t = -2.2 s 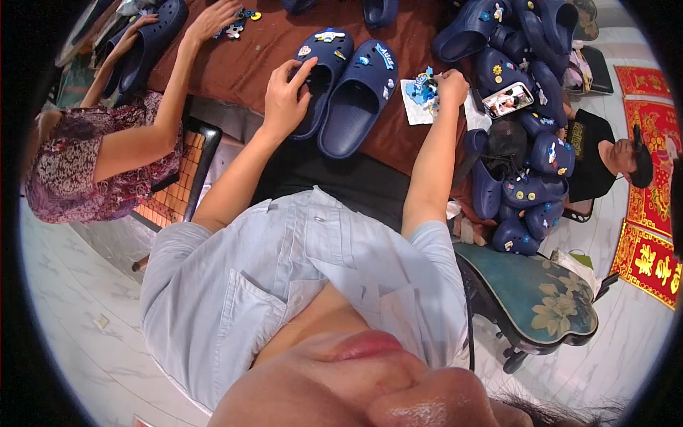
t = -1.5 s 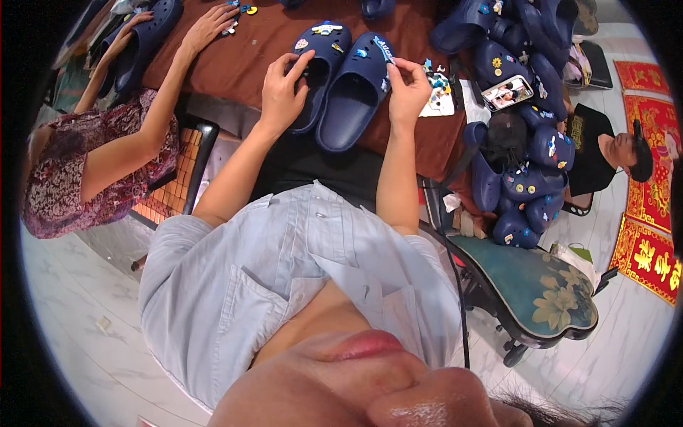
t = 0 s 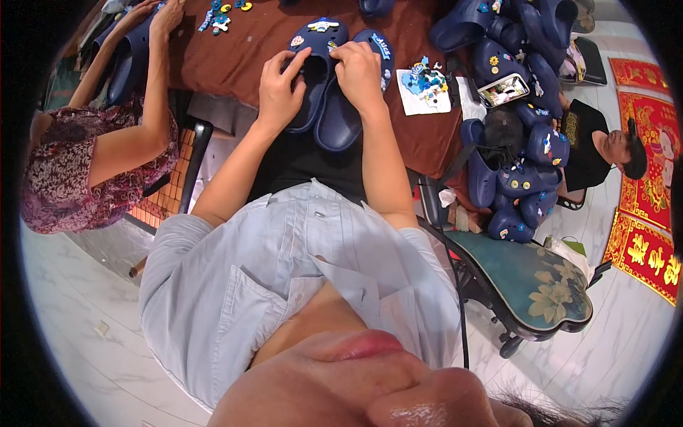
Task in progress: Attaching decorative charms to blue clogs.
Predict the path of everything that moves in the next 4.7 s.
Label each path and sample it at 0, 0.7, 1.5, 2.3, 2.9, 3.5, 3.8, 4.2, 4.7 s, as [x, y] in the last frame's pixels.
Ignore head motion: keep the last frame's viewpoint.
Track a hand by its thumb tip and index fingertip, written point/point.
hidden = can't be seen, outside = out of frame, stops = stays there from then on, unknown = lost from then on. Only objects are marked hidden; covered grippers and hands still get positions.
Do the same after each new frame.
navy clog with lettering and small charms: [344, 107] [344, 107] [359, 86] [356, 81] outside hidden hidden hidden hidden
left hand: [299, 78]/[310, 50] [299, 78]/[310, 48] [339, 89]/[351, 68] [324, 79]/[351, 49] unknown
right hand: [339, 63]/[333, 56] [341, 61]/[336, 54] [398, 116]/[396, 110] [381, 114]/[380, 108] [380, 117]/[378, 111] [373, 127]/[372, 119] [373, 126]/[373, 119] [371, 125]/[371, 117] [366, 128]/[367, 119]

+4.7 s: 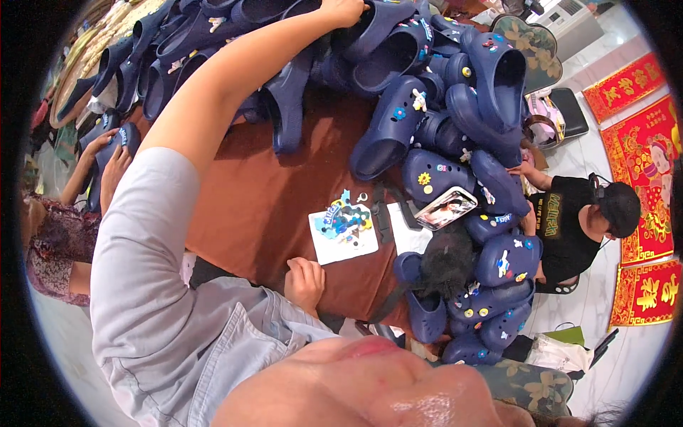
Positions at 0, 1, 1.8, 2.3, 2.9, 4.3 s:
navy left-foot clog: hidden hidden [220, 204] [220, 204] [220, 204] [227, 176]
navy right-foot clog: hidden hidden hidden hidden [357, 40] [237, 247]
left hand: [361, 16]/[357, 10] outside [255, 153]/[261, 128] [395, 15]/[372, 6] [342, 80]/[348, 60] [235, 213]/[222, 189]
right hand: [293, 270]/[292, 262] [294, 265]/[292, 259] [297, 262]/[295, 256] [289, 270]/[289, 263] [296, 263]/[296, 257] [309, 244]/[313, 238]

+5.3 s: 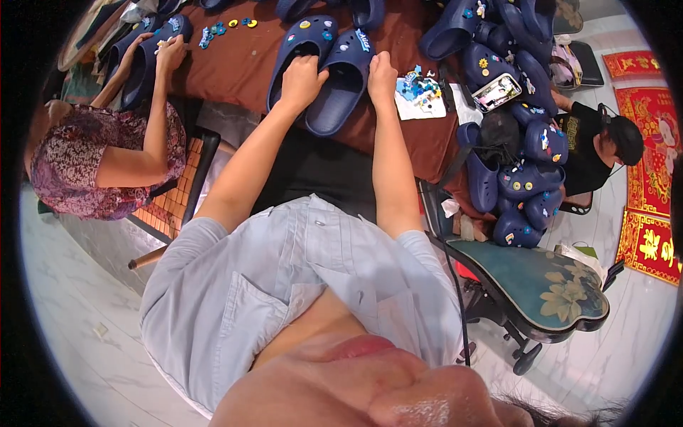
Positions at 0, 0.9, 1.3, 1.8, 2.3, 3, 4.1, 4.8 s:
navy left-foot clog: [301, 51] [303, 58] [300, 63] [303, 58] [303, 59] [304, 57] [318, 60] [309, 56]
navy right-foot clog: [340, 82] [340, 82] [340, 82] [340, 82] [340, 82] [343, 95] [337, 97] [337, 97]
blue lettering charm: [363, 41] [363, 41] [363, 41] [363, 41] [363, 41] [365, 44] [406, 58] hidden
left hand: [327, 71]/[315, 66] [327, 80]/[317, 74] [332, 87]/[321, 77] [330, 85]/[321, 74] [328, 81]/[318, 73] [328, 84]/[318, 75] [351, 73]/[342, 65] [340, 74]/[333, 70]
right hand: [374, 57]/[379, 59] [368, 62]/[377, 74] [379, 68]/[383, 72] [386, 72]/[387, 77] [380, 71]/[380, 77] [353, 50]/[379, 48] [410, 56]/[420, 53] [407, 58]/[418, 61]

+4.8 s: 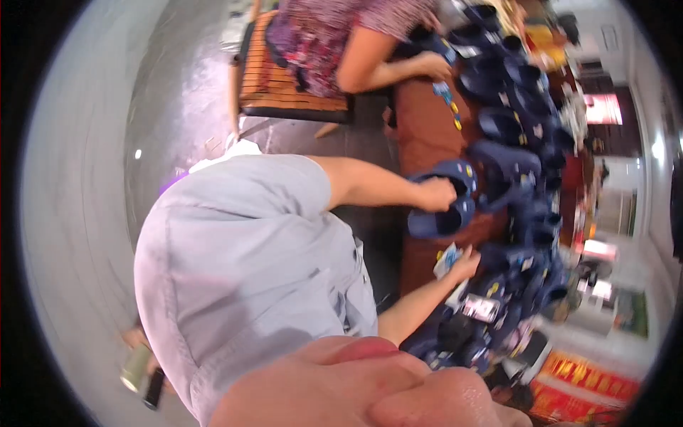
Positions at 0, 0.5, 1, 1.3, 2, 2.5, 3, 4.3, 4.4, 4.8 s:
navy left-foot clog: [448, 179] [460, 185] [468, 189] [469, 192] [469, 191] [465, 191] [465, 189] [467, 189] [460, 181] [464, 184]
left hand: [446, 209]/[445, 202] [444, 208]/[449, 196] [441, 201]/[446, 190] [442, 200]/[449, 188] [445, 195]/[451, 182] [444, 196]/[449, 184] [443, 201]/[448, 187] [443, 208]/[453, 195] [438, 202]/[447, 188] [441, 203]/[450, 189]
right hand: [471, 245]/[470, 252] [468, 197]/[475, 211] [460, 198]/[465, 201] [463, 200]/[468, 201] [464, 205]/[465, 207] [457, 247]/[461, 247] [452, 256]/[455, 255] [474, 187]/[476, 191] [467, 180]/[466, 185] [465, 183]/[467, 186]

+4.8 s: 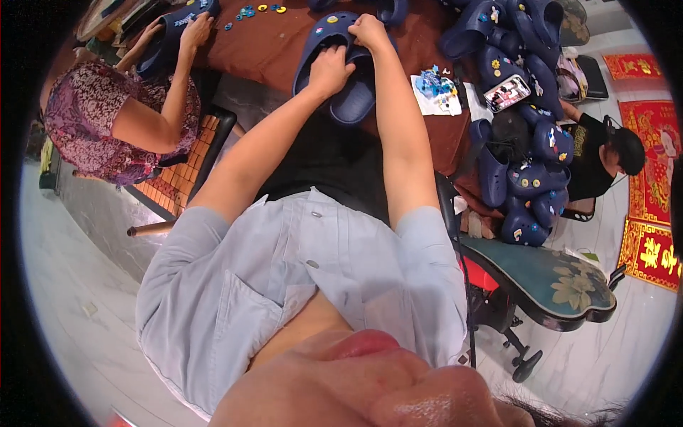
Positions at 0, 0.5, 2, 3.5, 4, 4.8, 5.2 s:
left hand: [353, 67]/[343, 50] [347, 69]/[336, 57] [366, 36]/[364, 36] [322, 32]/[326, 37] [393, 86]/[388, 91] [427, 79]/[433, 71] [425, 81]/[431, 75]
right hand: [349, 29]/[355, 28] [396, 40]/[398, 38] [358, 42]/[369, 28] [362, 39]/[365, 31] [394, 96]/[400, 89] [437, 105]/[444, 103] [436, 102]/[441, 101]

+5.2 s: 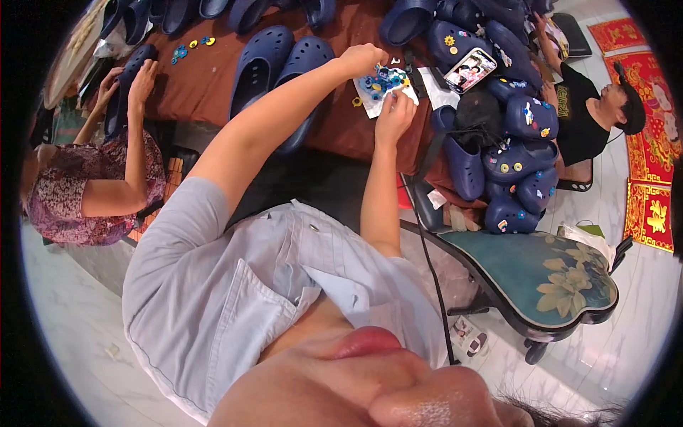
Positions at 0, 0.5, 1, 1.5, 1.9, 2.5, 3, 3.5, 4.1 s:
blue lettering charm: hidden hidden [379, 31] [327, 24] [276, 24] [194, 38] [188, 70] [240, 37] [290, 27]
left hand: [376, 75]/[381, 66] [380, 72]/[380, 63] [378, 34]/[376, 30] [286, 9]/[284, 7] [229, 23]/[230, 29] [195, 42]/[194, 31] [187, 69]/[188, 66] [242, 32]/[241, 38] [291, 26]/[289, 24]
right hand: [390, 96]/[395, 93] [390, 94]/[393, 93] [390, 90]/[391, 90] [390, 87]/[393, 85] [394, 75]/[398, 76] [399, 72]/[405, 71] [380, 70]/[388, 70] [382, 84]/[389, 83] [376, 95]/[383, 91]

